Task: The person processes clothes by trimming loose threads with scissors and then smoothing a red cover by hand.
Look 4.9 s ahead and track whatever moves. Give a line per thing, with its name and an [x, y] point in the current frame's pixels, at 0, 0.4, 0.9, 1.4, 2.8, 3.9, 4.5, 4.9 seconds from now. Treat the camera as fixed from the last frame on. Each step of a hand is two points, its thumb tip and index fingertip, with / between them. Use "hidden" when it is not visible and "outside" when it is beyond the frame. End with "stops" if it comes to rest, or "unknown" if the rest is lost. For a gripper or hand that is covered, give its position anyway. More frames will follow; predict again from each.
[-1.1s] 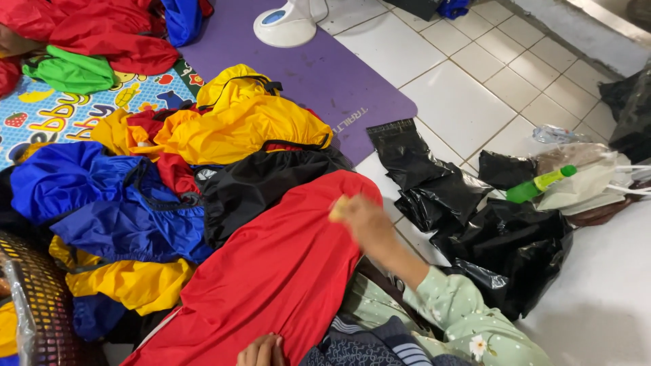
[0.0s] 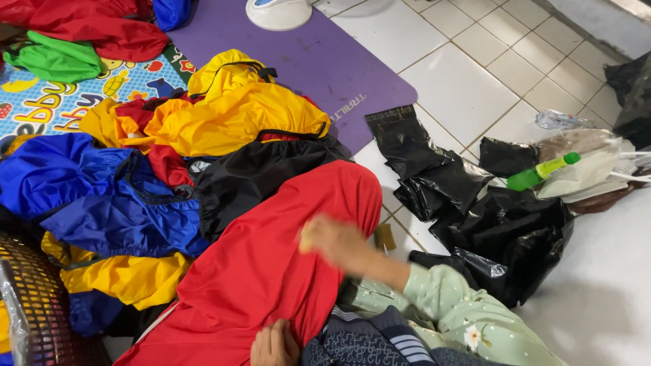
yellow sponge: [307, 238] [291, 305] [275, 282] [280, 239] [253, 264] [312, 205] [306, 204] [300, 200]
red fabric cover: [262, 272] [258, 279] [251, 297] [253, 293] [261, 285] [271, 280] [278, 272] [279, 268]
left hand: [284, 322]/[285, 318] [295, 319]/[286, 318] [298, 317]/[291, 324] [298, 315]/[291, 321] [294, 315]/[287, 321] [169, 317]/[167, 312] [145, 332]/[138, 347] outside
right hand: [312, 245]/[305, 248] [295, 312]/[273, 294] [287, 285]/[271, 288] [286, 255]/[281, 221] [263, 271]/[243, 249] [315, 207]/[315, 193] [307, 204]/[309, 192] [302, 201]/[304, 189]

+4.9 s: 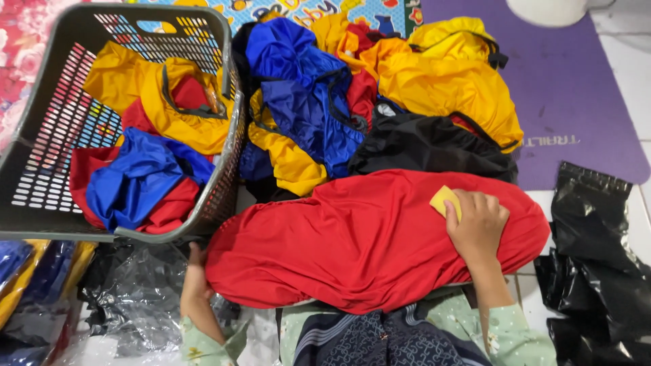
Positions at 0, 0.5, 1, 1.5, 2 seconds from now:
yellow sponge: [446, 201] [444, 198] [325, 260] [342, 217] [330, 266]
red fabric cover: [374, 240] [375, 237] [387, 236] [387, 232] [383, 232]
left hand: [194, 239]/[220, 241] [213, 217]/[233, 225] [226, 227]/[217, 239] [218, 227]/[213, 238] [217, 235]/[218, 240]
right hand: [447, 203]/[457, 194] [447, 199]/[456, 189] [325, 263]/[321, 249] [343, 226]/[349, 212] [325, 284]/[327, 259]

